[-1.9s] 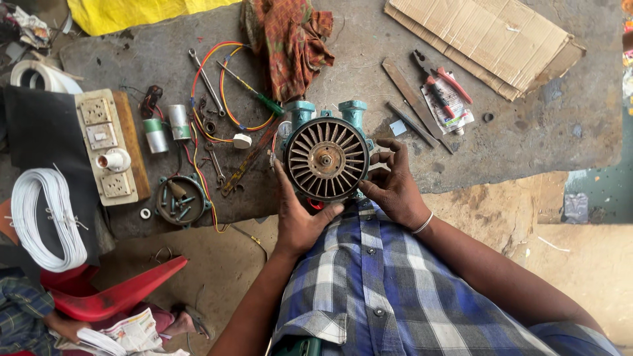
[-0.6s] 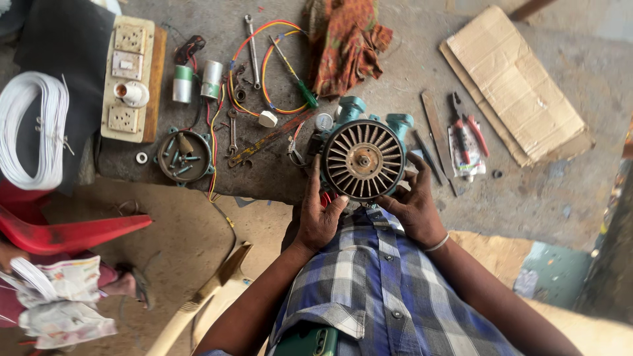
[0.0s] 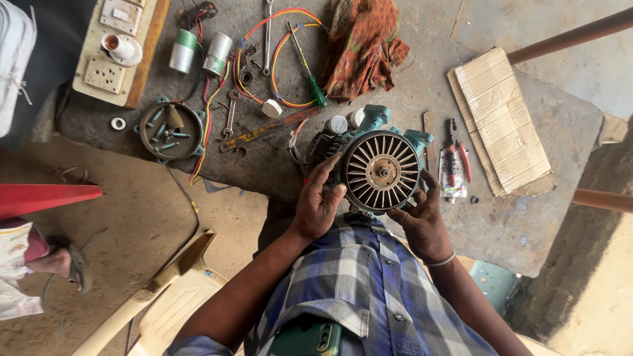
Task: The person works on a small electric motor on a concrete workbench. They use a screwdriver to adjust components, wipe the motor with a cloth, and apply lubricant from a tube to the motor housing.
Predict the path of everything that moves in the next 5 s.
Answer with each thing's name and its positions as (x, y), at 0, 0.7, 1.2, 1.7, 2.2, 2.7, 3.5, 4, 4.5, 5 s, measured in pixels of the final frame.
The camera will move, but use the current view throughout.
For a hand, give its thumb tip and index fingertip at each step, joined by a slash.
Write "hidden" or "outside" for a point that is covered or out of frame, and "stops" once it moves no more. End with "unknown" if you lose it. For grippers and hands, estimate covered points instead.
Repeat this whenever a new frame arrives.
round teal pump cover: (170, 131) (170, 131) (170, 131) (170, 131) (170, 131) (170, 131) (170, 131) (170, 131) (182, 129) (204, 85)
bunch of teal bolts: (164, 135) (164, 135) (164, 135) (164, 135) (164, 135) (164, 135) (164, 135) (164, 135) (164, 135) (229, 86)
left hand: (341, 185)/(338, 156) (344, 188)/(339, 153) (333, 181)/(338, 152) (336, 180)/(337, 153) (333, 179)/(334, 156) (334, 165)/(336, 150) (279, 166)/(284, 162) (172, 147)/(170, 147) (153, 115)/(162, 127) (214, 95)/(202, 82)
right hand: (391, 213)/(420, 170) (395, 218)/(422, 172) (406, 205)/(418, 173) (407, 202)/(419, 174) (401, 207)/(413, 180) (402, 209)/(412, 186) (415, 206)/(402, 193) (413, 211)/(403, 204) (367, 249)/(364, 246) (357, 256)/(359, 255)

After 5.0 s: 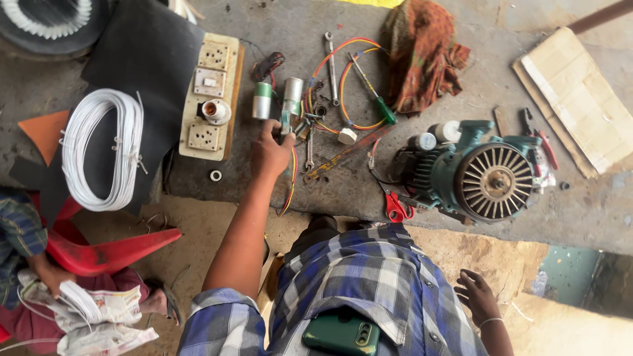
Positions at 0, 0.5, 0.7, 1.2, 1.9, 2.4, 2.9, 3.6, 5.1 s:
round teal pump cover: (284, 127) (283, 129) (279, 167) (263, 167) outside (608, 235) outside (544, 207) (502, 189)
left hand: (293, 133)/(279, 124) (272, 143)/(279, 121) (280, 174)/(285, 157) (270, 145)/(250, 138) (602, 244)/outside (510, 197)/(558, 172) outside (482, 137)/(488, 102) (441, 135)/(438, 106)
right hand: (458, 264)/(455, 261) (446, 281)/(446, 278) (453, 277)/(452, 276) (468, 268)/(453, 264) outside/(607, 192) outside/(594, 201) outside (562, 183)/(575, 159) (529, 163)/(551, 145)

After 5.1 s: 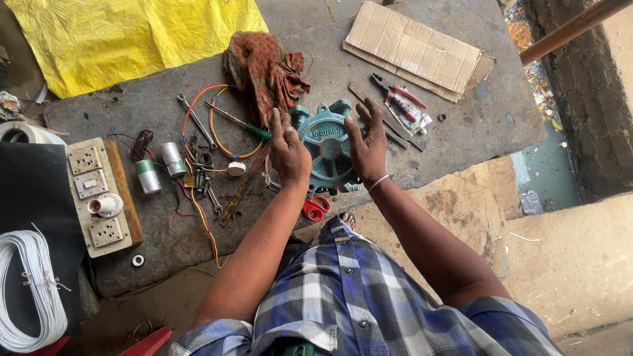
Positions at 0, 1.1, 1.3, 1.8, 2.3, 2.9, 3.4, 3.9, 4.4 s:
bunch of teal bolts: (200, 180) (200, 180) (200, 180) (200, 180) (201, 178) (209, 165) (218, 164) (318, 174) (258, 243)
left hand: (286, 127)/(274, 107) (269, 161)/(258, 147) (238, 200)/(224, 195) (215, 173)/(194, 167) (201, 169)/(205, 166) (220, 167)/(220, 168) (234, 165)/(239, 161) (333, 173)/(339, 168) (273, 230)/(276, 227)
right hand: (346, 116)/(365, 94) (391, 130)/(382, 115) (402, 173)/(395, 174) (406, 233)/(408, 234) (392, 258)/(397, 258) (384, 263)/(389, 259) (385, 236)/(380, 224) (422, 166)/(411, 169) (418, 129)/(424, 126)

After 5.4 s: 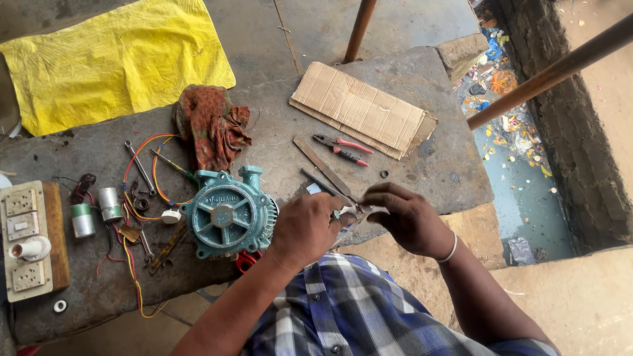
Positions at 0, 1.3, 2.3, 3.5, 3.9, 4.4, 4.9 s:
bunch of teal bolts: (336, 214) (317, 227) (316, 226) (320, 223) (190, 230) (77, 295) (52, 313)
single teal bolt: hidden hidden (356, 206) (363, 206) (335, 204) (271, 235) (263, 239)
white lubricant pouch with red nozzle: (346, 214) (333, 223) (330, 219) (334, 216) (222, 218) (113, 280) (89, 299)
small white pouch cap: hidden (387, 199) hidden hidden (344, 219) hidden hidden
left hand: (350, 221)/(343, 208) (333, 229)/(327, 215) (332, 227)/(324, 214) (335, 224)/(328, 210) (225, 220)/(216, 207) (114, 271)/(101, 261) (88, 288)/(78, 279)
right hand: (370, 219)/(365, 200) (378, 195)/(384, 190) (370, 201)/(368, 193) (370, 209)/(375, 194) (349, 210)/(349, 196) (279, 234)/(275, 226) (272, 240)/(263, 232)

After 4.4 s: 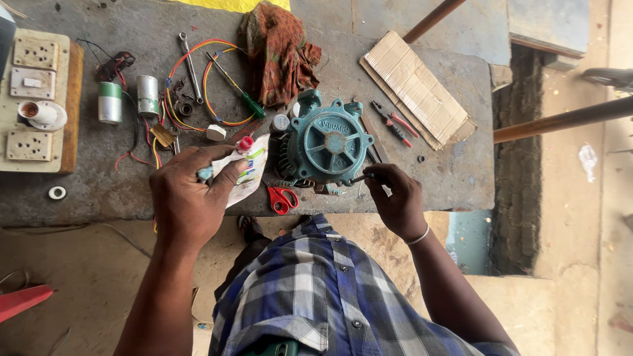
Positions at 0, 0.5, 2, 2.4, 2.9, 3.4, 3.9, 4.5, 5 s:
bunch of teal bolts: (205, 174) (164, 185) (172, 192) (173, 192) (174, 192) (173, 191) (173, 191) (184, 189) (195, 179)
white lubricant pouch with red nozzle: (244, 170) (208, 183) (207, 192) (209, 193) (210, 192) (209, 191) (208, 191) (217, 190) (229, 185)
left hand: (244, 161)/(231, 147) (205, 171)/(194, 158) (206, 183)/(196, 172) (207, 184)/(198, 173) (209, 183)/(200, 172) (207, 183)/(198, 172) (205, 183)/(198, 172) (216, 183)/(209, 172) (227, 173)/(222, 164)
right hand: (368, 179)/(369, 170) (365, 182)/(360, 172) (362, 187)/(357, 179) (363, 186)/(357, 179) (363, 187)/(357, 179) (363, 187)/(358, 180) (360, 186)/(363, 181) (358, 181)/(373, 184) (356, 179)/(371, 184)

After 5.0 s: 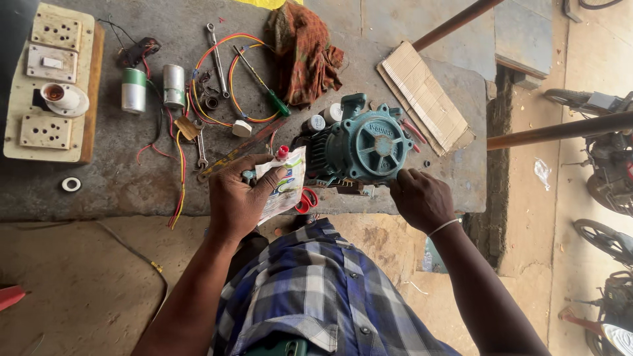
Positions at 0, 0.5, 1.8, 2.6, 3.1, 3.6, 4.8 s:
bunch of teal bolts: (249, 175) (261, 178) (311, 198) (284, 192) (270, 193) (268, 194) (264, 197)
single teal bolt: hidden hidden (362, 176) (372, 161) (359, 170) (352, 175) (352, 174)
white lubricant pouch with red nozzle: (282, 182) (290, 181) (327, 191) (301, 183) (287, 185) (283, 187) (280, 189)
left hand: (283, 170)/(274, 162) (293, 175)/(282, 166) (332, 198)/(327, 179) (307, 189)/(300, 169) (292, 188)/(285, 170) (289, 190)/(282, 171) (286, 193)/(279, 175)
right hand: (390, 180)/(403, 186) (390, 183)/(400, 189) (374, 176)/(378, 165) (385, 160)/(385, 150) (367, 170)/(366, 160) (359, 176)/(355, 166) (357, 175)/(360, 169)

